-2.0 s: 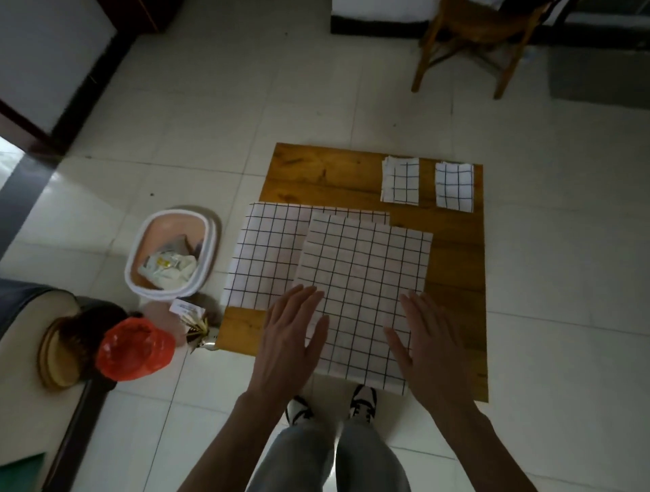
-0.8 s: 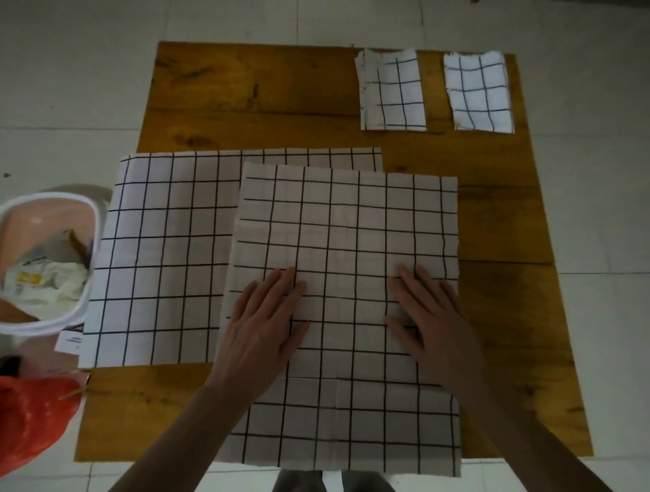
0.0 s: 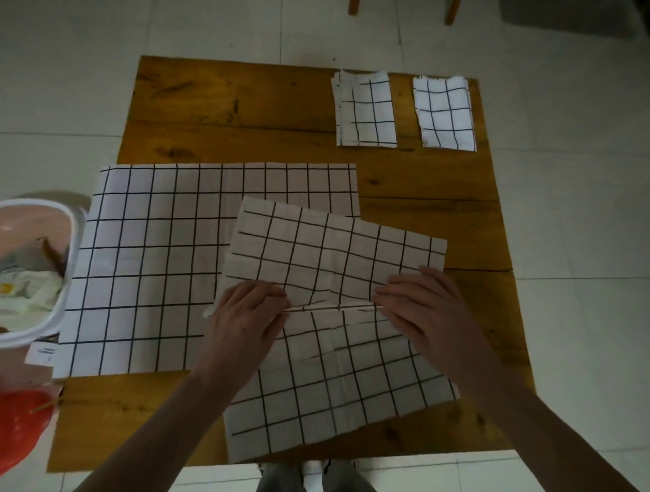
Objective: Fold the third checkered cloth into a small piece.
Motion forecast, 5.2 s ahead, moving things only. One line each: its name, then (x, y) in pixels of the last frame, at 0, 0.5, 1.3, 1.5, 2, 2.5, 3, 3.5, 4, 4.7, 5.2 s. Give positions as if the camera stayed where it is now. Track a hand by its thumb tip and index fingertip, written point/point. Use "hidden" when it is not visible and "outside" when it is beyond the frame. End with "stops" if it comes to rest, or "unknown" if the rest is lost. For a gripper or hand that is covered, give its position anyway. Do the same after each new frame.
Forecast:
white checkered cloth: (333, 314) (330, 262) (337, 246) (340, 258) (346, 268) (346, 268) (346, 268) (346, 268) (346, 268) (351, 279) (368, 286)
left hand: (286, 312)/(287, 303) (253, 223)/(264, 204) (251, 312)/(269, 283) (237, 347)/(273, 295) (320, 377)/(320, 331) (311, 382)/(298, 336) (293, 377)/(278, 330) (281, 373)/(262, 329) (347, 347)/(336, 306) (359, 363)/(345, 322) (325, 365)/(304, 323)
right hand: (385, 308)/(373, 296) (425, 218)/(416, 210) (421, 309)/(411, 288) (421, 327)/(412, 304) (342, 370)/(349, 327) (328, 380)/(342, 332) (388, 372)/(403, 329) (417, 361)/(443, 326) (429, 329)/(458, 315) (436, 327)/(462, 314) (445, 333)/(435, 338)

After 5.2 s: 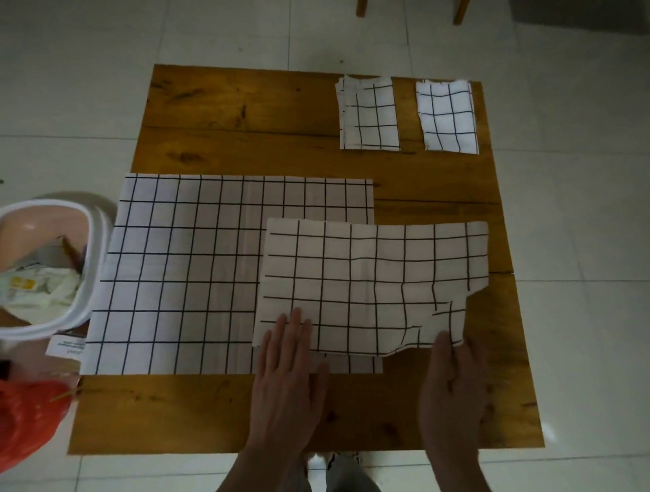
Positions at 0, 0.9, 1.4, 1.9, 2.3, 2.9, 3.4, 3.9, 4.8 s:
white checkered cloth: (368, 286) (310, 288) (307, 285) (317, 295) (325, 318) (335, 286) (340, 279) stops
left hand: (325, 361)/(306, 321) (279, 364)/(254, 323) (273, 360)/(264, 324) (273, 354)/(262, 321) (278, 350)/(262, 320) (291, 340)/(274, 309) (319, 357)/(308, 322) (315, 359)/(306, 322) (294, 366)/(280, 320)
right hand: (440, 332)/(432, 337) (272, 344)/(278, 310) (320, 290)/(326, 264) (336, 241)/(343, 215) (359, 277)/(369, 270) (382, 277)/(380, 272) (400, 293)/(409, 273) (323, 363)/(320, 326) (368, 371)/(389, 331)

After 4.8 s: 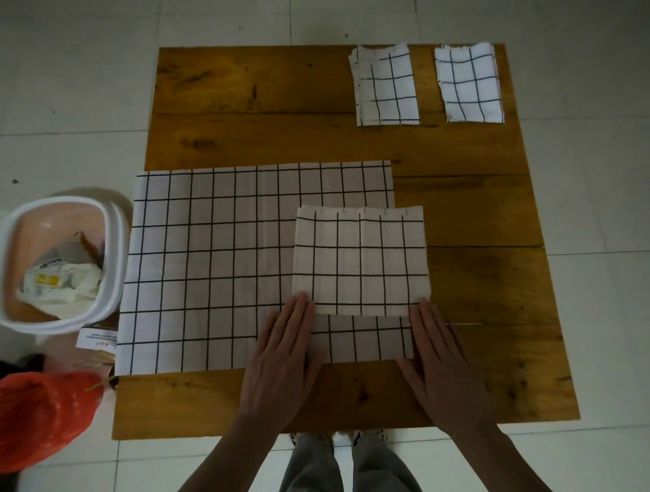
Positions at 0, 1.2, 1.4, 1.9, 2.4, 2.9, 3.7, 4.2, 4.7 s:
white checkered cloth: (361, 262) (363, 260) (359, 259) (331, 251) (324, 257) (326, 261) (346, 261) stops
left hand: (323, 348)/(306, 304) (362, 338)/(353, 299) (353, 334)/(341, 296) (313, 321)/(298, 288) (318, 321)/(302, 282) (312, 322)/(303, 292) (326, 329)/(319, 295) (336, 329)/(325, 297) (330, 333)/(322, 293)
right hand: (397, 351)/(416, 311) (402, 295)/(425, 283) (394, 289)/(414, 269) (335, 287)/(341, 265) (310, 304)/(322, 279) (346, 251)/(356, 237) (365, 293)/(353, 310) (333, 332)/(341, 292) (362, 334)/(373, 292)

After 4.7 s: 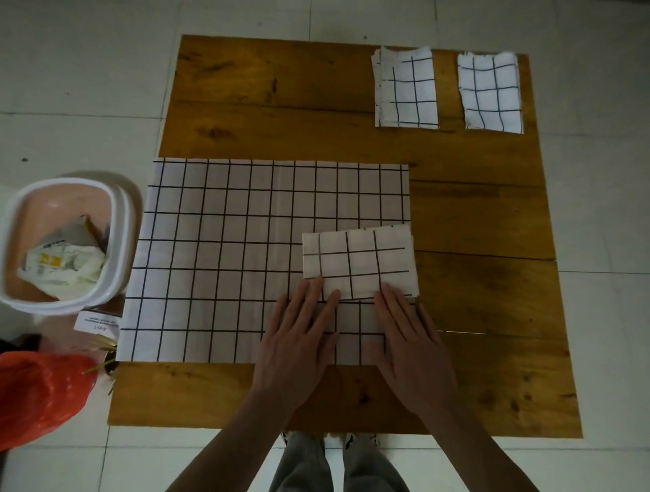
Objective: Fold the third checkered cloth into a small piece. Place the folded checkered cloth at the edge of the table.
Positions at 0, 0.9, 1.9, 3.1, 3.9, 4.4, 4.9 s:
white checkered cloth: (360, 264) (359, 262) (389, 259) outside hidden hidden outside
left hand: (335, 332)/(329, 291) (341, 282)/(303, 265) (360, 269)/(369, 256) unknown
right hand: (367, 336)/(380, 295) (391, 283)/(409, 267) (416, 257)/(433, 237) outside unknown

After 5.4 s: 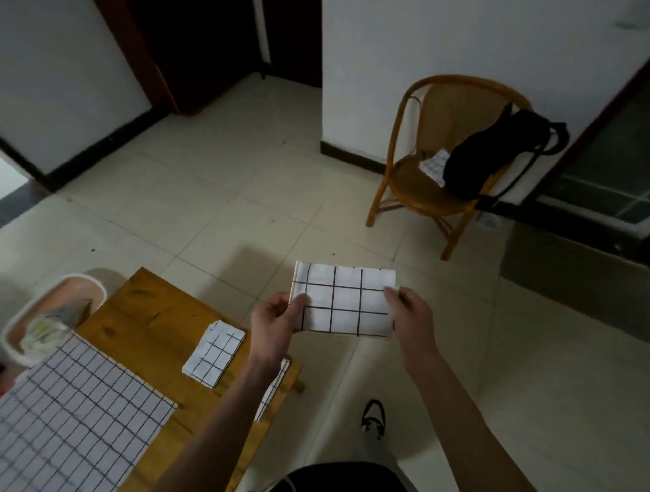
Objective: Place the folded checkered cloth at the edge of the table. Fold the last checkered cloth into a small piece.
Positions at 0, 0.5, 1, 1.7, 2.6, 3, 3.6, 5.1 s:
white checkered cloth: (343, 299) (313, 231) (249, 195) (159, 200) (108, 250) (112, 278) (167, 319) (181, 328)
left hand: (305, 298)/(308, 307) (279, 227)/(285, 232) (215, 193)/(224, 202) (135, 191)/(126, 201) (80, 257)/(77, 263) (88, 291)/(89, 295) (168, 335)/(161, 345) (134, 309)/(129, 323)
right hand: (385, 291)/(384, 308) (342, 208)/(346, 225) (266, 168)/(280, 173) (179, 178)/(177, 182) (86, 234)/(92, 243) (86, 268)/(92, 275) (149, 313)/(151, 313) (129, 291)/(116, 303)

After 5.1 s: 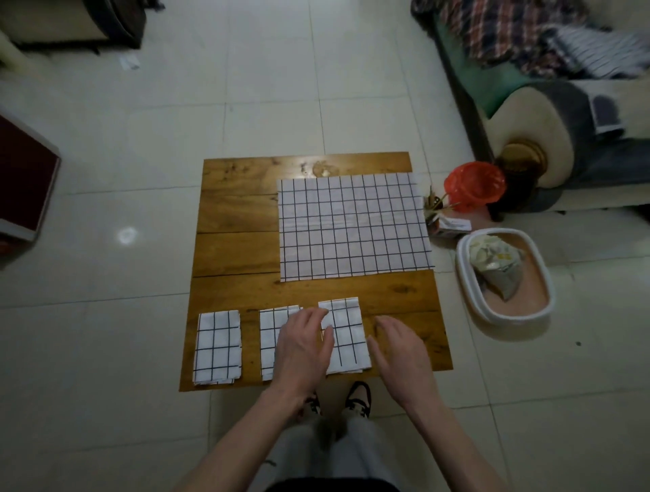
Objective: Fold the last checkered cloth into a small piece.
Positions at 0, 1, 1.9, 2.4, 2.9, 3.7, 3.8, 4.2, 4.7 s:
left hand: (331, 326)/(327, 309) (510, 280)/(463, 251) (558, 191)/(508, 186) (477, 130)/(436, 134) (417, 135)/(385, 145) (379, 191)/(360, 203) (374, 202)/(356, 213) (369, 224)/(350, 229) (364, 233)/(345, 237)
right hand: (369, 339)/(375, 317) (616, 301)/(619, 255) (630, 166)/(608, 131) (534, 94)/(508, 69) (421, 81)/(391, 63) (370, 150)/(343, 147) (367, 164)/(341, 161) (361, 198)/(339, 196) (356, 202)/(336, 202)

